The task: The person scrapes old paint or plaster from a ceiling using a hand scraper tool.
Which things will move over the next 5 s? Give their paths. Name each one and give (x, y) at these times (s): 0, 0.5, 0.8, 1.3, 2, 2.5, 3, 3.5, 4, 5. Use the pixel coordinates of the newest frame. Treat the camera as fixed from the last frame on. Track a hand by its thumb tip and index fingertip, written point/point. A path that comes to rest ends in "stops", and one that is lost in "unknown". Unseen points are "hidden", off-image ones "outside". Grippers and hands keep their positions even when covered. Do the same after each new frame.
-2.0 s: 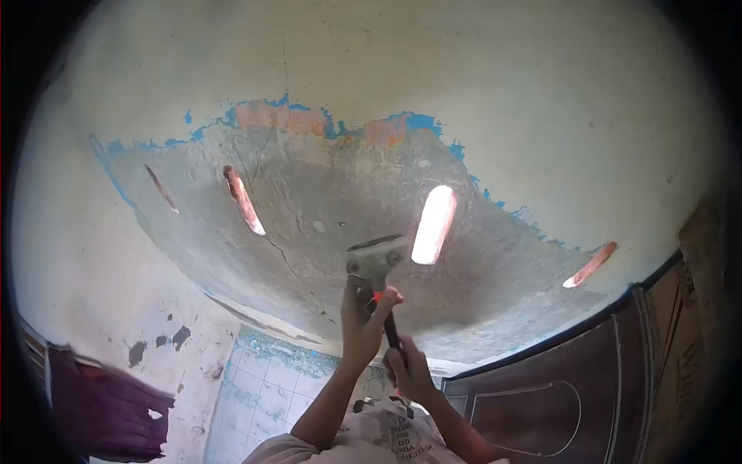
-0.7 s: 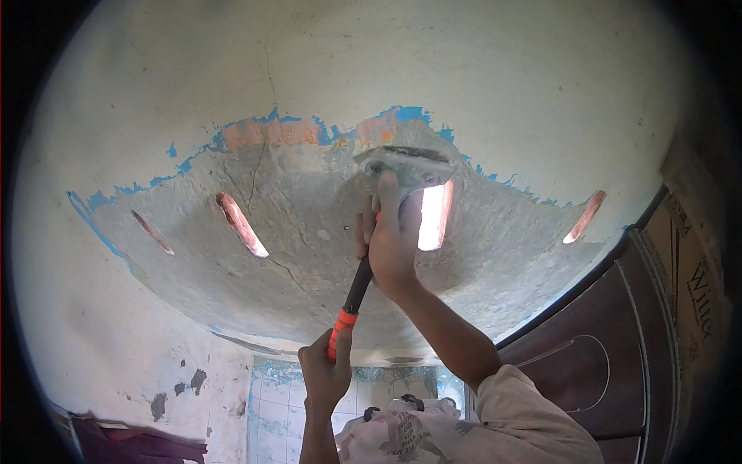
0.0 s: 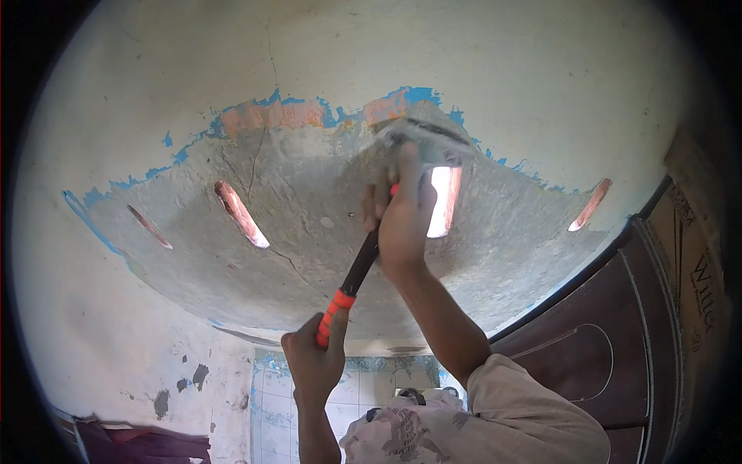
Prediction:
scraper with black and orange handle: (374, 235) (367, 242) (381, 230) (364, 245) (367, 240) (359, 238) (358, 241) (371, 229) (364, 239) (355, 240)
left hand: (338, 309)/(330, 339) (331, 317)/(324, 346) (339, 308)/(330, 342) (326, 312)/(322, 345) (330, 308)/(320, 338) (317, 310)/(308, 341) (321, 307)/(310, 341) (323, 300)/(315, 337) (324, 307)/(313, 339) (316, 303)/(307, 338)
right hand: (408, 144)/(395, 180) (397, 152)/(388, 187) (416, 138)/(402, 176) (397, 152)/(388, 185) (399, 149)/(388, 186) (393, 149)/(380, 183) (393, 151)/(380, 185) (411, 136)/(397, 171) (402, 146)/(388, 181) (394, 148)/(381, 179)

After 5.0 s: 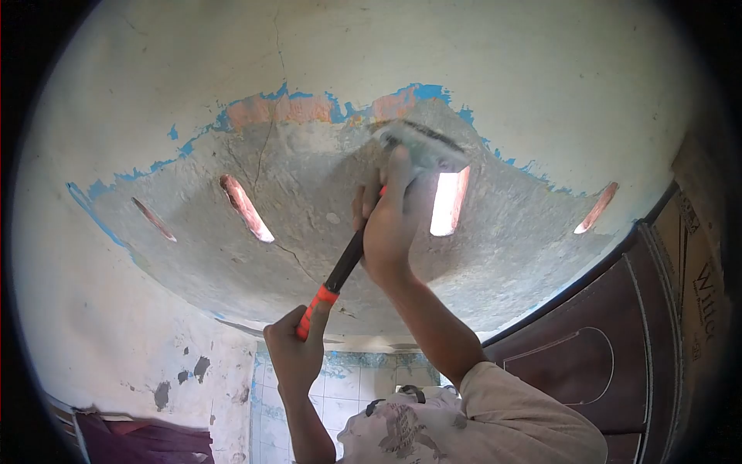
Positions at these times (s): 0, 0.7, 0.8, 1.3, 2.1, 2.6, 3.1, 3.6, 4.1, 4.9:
scraper with black and orange handle: (361, 237) (385, 257) (406, 272) (440, 294) (458, 238) (473, 245) (455, 239) (479, 242) (468, 238) (469, 238)
left hand: (320, 299)/(310, 334) (370, 324)/(385, 336) (382, 324)/(399, 321) (431, 267)/(438, 260) (384, 174)/(426, 182) (394, 175)/(431, 176) (362, 164)/(400, 157) (388, 167)/(426, 164) (374, 167)/(404, 168) (380, 164)/(412, 166)
right hand: (403, 145)/(389, 177) (373, 271)/(375, 286) (398, 283)/(396, 295) (451, 328)/(453, 310) (505, 307)/(498, 261) (512, 311)/(507, 263) (507, 306)/(494, 260) (524, 303)/(511, 258) (521, 303)/(508, 255) (523, 314)/(509, 263)

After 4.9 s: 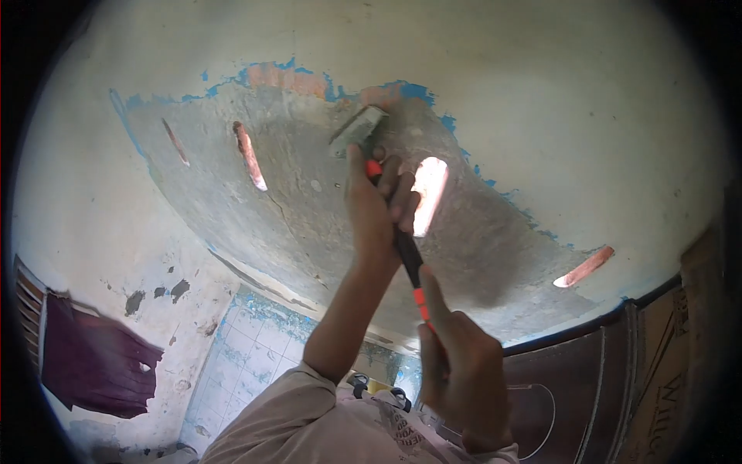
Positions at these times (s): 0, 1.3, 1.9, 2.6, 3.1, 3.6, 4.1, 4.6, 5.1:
scraper with black and orange handle: (402, 237) (430, 243) (394, 231) (378, 231) (396, 242) (399, 236) (357, 261) (393, 256) (404, 262)
left hand: (350, 146)/(381, 156) (370, 153)/(409, 167) (345, 143)/(385, 156) (335, 140)/(381, 154) (353, 146)/(392, 167) (358, 148)/(398, 170) (302, 189)/(337, 191) (350, 163)/(380, 186) (370, 165)/(394, 194)
right hand: (432, 332)/(430, 275) (459, 336)/(467, 276) (430, 337)/(433, 269) (412, 339)/(412, 273) (424, 351)/(432, 285) (437, 342)/(437, 282) (412, 353)/(415, 310) (419, 343)/(426, 298) (426, 354)/(432, 308)

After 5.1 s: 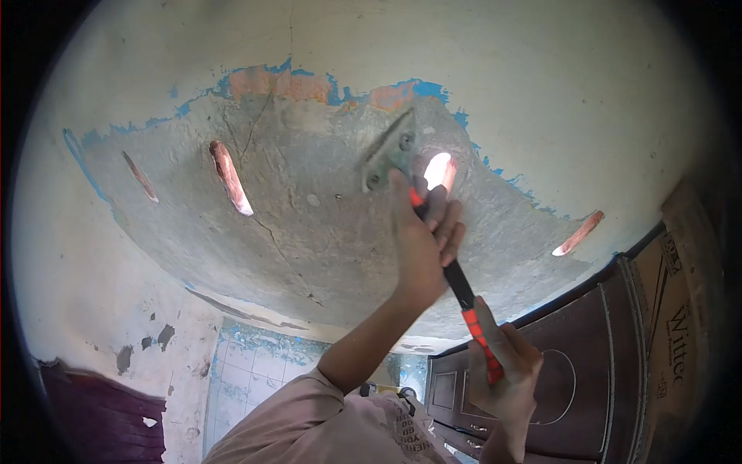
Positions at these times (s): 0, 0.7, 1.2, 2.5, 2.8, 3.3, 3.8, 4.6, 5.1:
scraper with black and orange handle: (448, 262) (460, 266) (427, 253) (436, 260) (441, 257) (444, 251) (443, 252) (420, 247) (426, 251)
left hand: (393, 169)/(425, 195) (396, 170)/(433, 196) (350, 160)/(394, 170) (376, 164)/(410, 183) (375, 163)/(408, 181) (370, 159)/(411, 182) (365, 159)/(409, 180) (342, 155)/(381, 174) (350, 162)/(390, 182)
right hand: (479, 344)/(482, 300) (486, 348)/(491, 300) (469, 342)/(471, 292) (473, 346)/(472, 298) (477, 340)/(478, 290) (484, 335)/(484, 284) (480, 333)/(478, 285) (468, 332)/(461, 280) (470, 332)/(466, 283)

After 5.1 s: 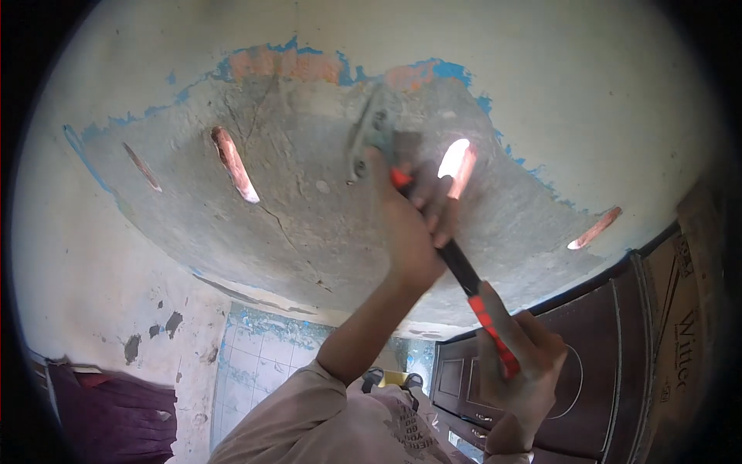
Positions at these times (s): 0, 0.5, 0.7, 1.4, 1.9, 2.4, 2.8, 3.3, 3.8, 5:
scraper with black and orange handle: (446, 247) (430, 244) (449, 246) (462, 236) (461, 226) (469, 222) (464, 218) (475, 227) (458, 222) (448, 224)
left hand: (364, 147)/(407, 170) (352, 143)/(394, 162) (374, 150)/(416, 170) (368, 142)/(414, 157) (372, 138)/(421, 151) (368, 134)/(423, 148) (362, 138)/(419, 149) (375, 139)/(429, 153) (362, 136)/(413, 149) (352, 131)/(404, 151)
right hand: (488, 333)/(487, 283) (472, 331)/(470, 284) (487, 332)/(491, 285) (518, 331)/(515, 277) (534, 330)/(523, 271) (541, 322)/(531, 266) (543, 322)/(532, 264) (543, 320)/(534, 267) (532, 324)/(522, 267) (516, 321)/(512, 268)

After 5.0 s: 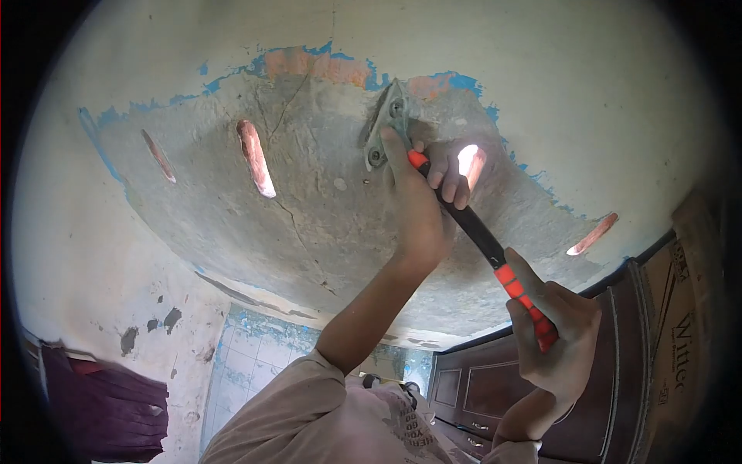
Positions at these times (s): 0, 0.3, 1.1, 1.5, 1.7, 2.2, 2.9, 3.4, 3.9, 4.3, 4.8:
scraper with black and orange handle: (460, 213) (458, 214) (444, 216) (440, 222) (445, 220) (453, 221) (445, 221) (443, 219) (437, 221) (444, 221) (436, 218)
left hand: (379, 129)/(423, 151) (375, 129)/(420, 151) (368, 129)/(414, 151) (370, 130)/(413, 152) (372, 132)/(415, 152) (378, 133)/(420, 157) (367, 128)/(410, 151) (367, 126)/(408, 150) (360, 127)/(405, 151) (375, 132)/(416, 159) (359, 127)/(405, 151)
right hand: (520, 305)/(516, 250) (518, 307)/(516, 250) (504, 316)/(501, 258) (493, 318)/(491, 260) (496, 315)/(494, 260) (509, 319)/(507, 264) (502, 315)/(497, 260) (498, 316)/(496, 260) (494, 313)/(489, 258) (502, 316)/(499, 264) (493, 316)/(488, 259)

